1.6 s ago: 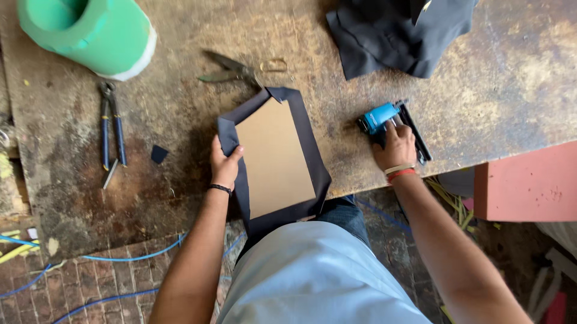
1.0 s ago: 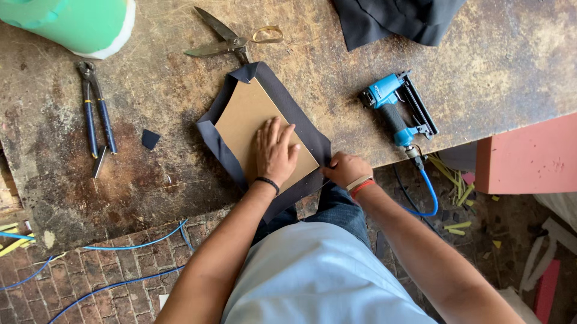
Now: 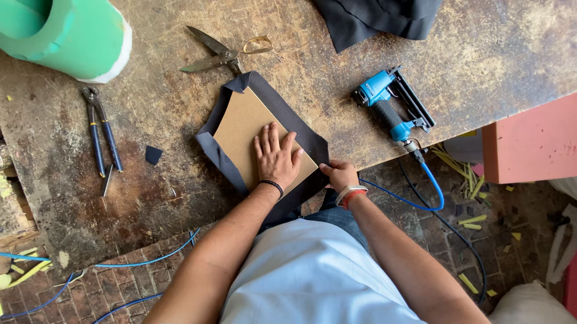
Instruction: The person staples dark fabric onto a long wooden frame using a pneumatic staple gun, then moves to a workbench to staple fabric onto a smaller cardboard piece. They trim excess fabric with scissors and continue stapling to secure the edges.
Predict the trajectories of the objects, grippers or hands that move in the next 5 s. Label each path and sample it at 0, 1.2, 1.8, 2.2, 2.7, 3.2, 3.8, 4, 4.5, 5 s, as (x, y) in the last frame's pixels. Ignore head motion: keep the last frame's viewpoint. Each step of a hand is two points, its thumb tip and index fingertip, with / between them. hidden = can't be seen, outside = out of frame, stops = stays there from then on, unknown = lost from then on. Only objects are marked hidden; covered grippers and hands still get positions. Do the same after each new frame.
cardboard panel wrapped in dark fabric: (262, 142) (259, 140) (257, 143) (256, 143) (256, 140) (256, 144) (252, 137) (250, 139) (242, 136) (245, 134)
blue pneumatic staple gun: (393, 104) (393, 104) (391, 105) (362, 148) (329, 179) (384, 131) (377, 122) stops
left hand: (299, 149)/(291, 131) (310, 162)/(293, 124) (307, 160)/(295, 127) (306, 160)/(296, 128) (306, 158)/(294, 124) (293, 189)/(302, 144) (294, 145)/(280, 116) (293, 146)/(280, 119) (291, 149)/(278, 121) (299, 184)/(282, 125)
right hand: (321, 164)/(319, 166) (290, 197)/(300, 171) (372, 130)/(403, 102) (356, 166)/(362, 161) (332, 200)/(340, 197) (369, 141)/(387, 112) (305, 180)/(309, 193) (305, 188)/(315, 197) (282, 199)/(286, 200) (346, 155)/(358, 136)

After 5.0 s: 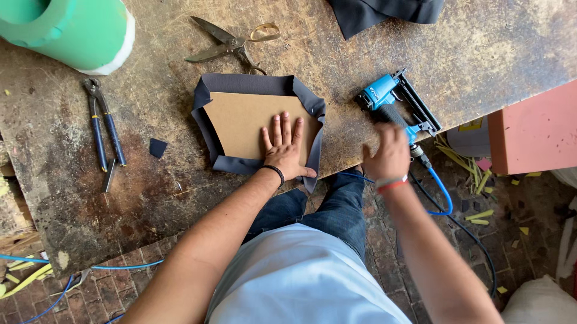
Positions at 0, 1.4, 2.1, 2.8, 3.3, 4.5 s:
cardboard panel wrapped in dark fabric: (259, 127) (259, 128) (264, 141) (261, 139) (263, 141) (263, 145)
blue pneumatic staple gun: (397, 106) (364, 154) (397, 107) (397, 107) (397, 107) (345, 168)
left hand: (314, 177)/(297, 117) (300, 184)/(296, 120) (320, 128)/(296, 104) (318, 137)/(296, 105) (327, 165)/(312, 132) (317, 151)/(312, 125)
right hand: (364, 145)/(377, 125) (365, 173)/(370, 151) (322, 144)/(328, 148) (319, 148)/(323, 151) (314, 151)/(316, 157) (342, 186)/(350, 183)

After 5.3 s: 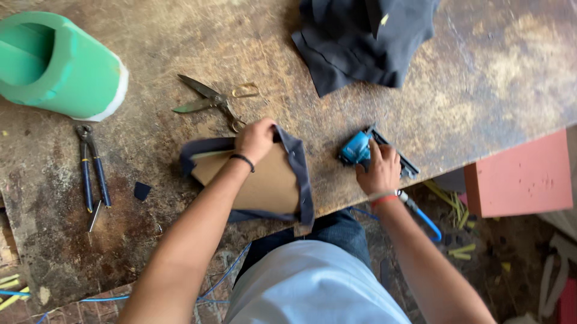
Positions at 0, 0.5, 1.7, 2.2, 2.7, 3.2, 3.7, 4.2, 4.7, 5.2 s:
cardboard panel wrapped in dark fabric: (252, 178) (264, 175) (263, 174) (264, 172) (277, 158) (278, 160) (280, 160) (267, 161) (299, 134) (297, 110)
blue pneumatic staple gun: (374, 156) (374, 158) (374, 158) (374, 158) (368, 156) (328, 142) (324, 143) (394, 139) (398, 142) (398, 142)
left hand: (273, 126)/(277, 122) (288, 148)/(290, 140) (293, 133)/(295, 106) (299, 130)/(294, 106) (292, 127)/(281, 105) (284, 127)/(284, 103) (278, 125)/(279, 103) (261, 128)/(247, 112) (205, 157)/(206, 131) (272, 151)/(266, 121)
right hand: (357, 164)/(369, 137) (298, 121)/(300, 128) (302, 129)/(302, 124) (298, 128)/(293, 129) (347, 172)/(371, 142) (318, 153)/(323, 138) (314, 155)/(319, 148) (364, 146)/(389, 123) (285, 135)/(275, 113) (268, 145)/(261, 136)

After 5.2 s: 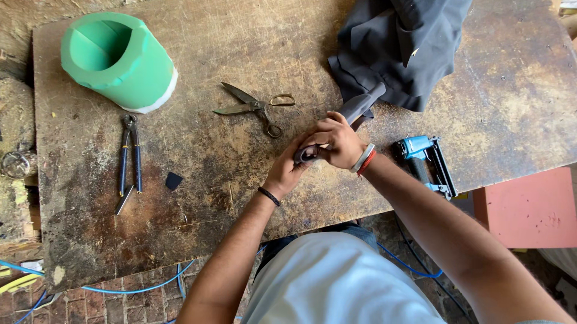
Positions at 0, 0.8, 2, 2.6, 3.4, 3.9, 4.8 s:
cardboard panel wrapped in dark fabric: (341, 124) (330, 122) (327, 129) (330, 126) (339, 144) (330, 145) (313, 132)
blue pneumatic staple gun: (425, 166) (425, 166) (375, 172) (317, 174) (389, 166) (389, 166) (361, 143)
left hand: (313, 158)/(308, 132) (293, 138)/(305, 132) (301, 156)/(299, 123) (297, 160)/(298, 122) (322, 163)/(320, 134) (334, 152)/(334, 116) (298, 142)/(297, 101)
right hand: (311, 153)/(306, 144) (295, 146)/(298, 146) (366, 184)/(372, 173) (315, 190)/(321, 187) (355, 145)/(337, 150) (346, 133)/(334, 135) (353, 155)/(357, 144)

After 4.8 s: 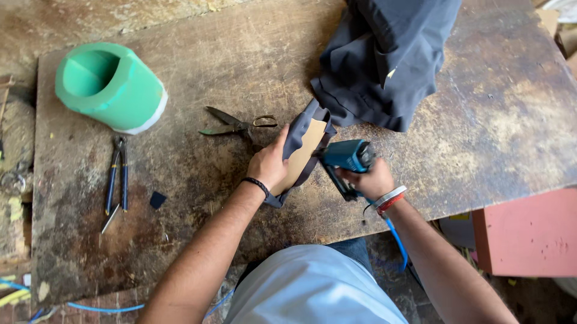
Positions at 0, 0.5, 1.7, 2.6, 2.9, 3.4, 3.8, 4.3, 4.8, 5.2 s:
cardboard panel wrapped in dark fabric: (301, 151) (300, 153) (298, 154) (294, 193) (278, 201) (255, 197) (255, 201) (273, 200) (284, 205) (284, 205)
blue pneumatic staple gun: (346, 164) (326, 155) (310, 190) (379, 190) (379, 190) (379, 190) (379, 190) (379, 186) (326, 188) (329, 188)
left hand: (287, 161)/(285, 122) (284, 163)/(285, 121) (289, 151)/(290, 128) (260, 192)/(268, 178) (280, 149)/(276, 158) (267, 149)/(267, 147) (274, 159)/(272, 160) (284, 163)/(278, 156) (298, 162)/(299, 149) (301, 164)/(307, 145)
right hand: (340, 175)/(346, 164) (321, 165)/(328, 159) (307, 201)/(317, 196) (312, 158)/(311, 155) (281, 162)/(285, 157) (269, 160)/(270, 157) (265, 174)/(262, 170) (362, 200)/(385, 178) (344, 202)/(327, 173) (349, 200)/(333, 171)

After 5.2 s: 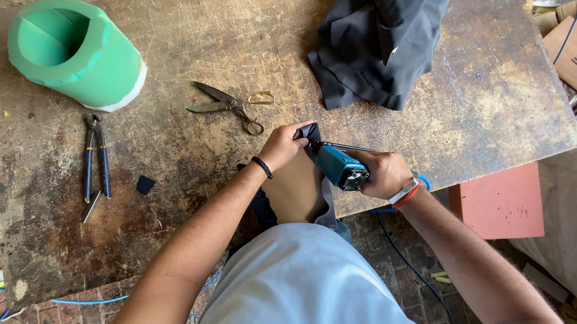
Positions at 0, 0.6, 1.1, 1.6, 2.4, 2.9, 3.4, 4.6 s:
cardboard panel wrapped in dark fabric: (291, 184) (289, 182) (244, 209) (223, 204) (219, 207) (214, 210) (210, 211) (248, 226)
blue pneumatic staple gun: (343, 167) (364, 149) (377, 141) (358, 150) stops
large brass-handled scissors: (236, 104) (236, 104) (236, 104) (231, 100) (315, 165) (295, 173) (297, 178) (318, 155)
left hand: (308, 143)/(313, 122) (302, 135)/(304, 118) (274, 165)/(271, 162) (256, 194)/(253, 184) (269, 184)/(266, 183) (262, 183)/(265, 184) (264, 181)/(265, 182) (293, 174)/(293, 173)
right hand: (360, 178)/(345, 149) (368, 162)/(367, 142) (342, 147)/(342, 135) (251, 111)/(242, 96) (333, 167)/(334, 153) (311, 170)/(307, 160) (312, 175)/(312, 168) (289, 187)/(287, 188)

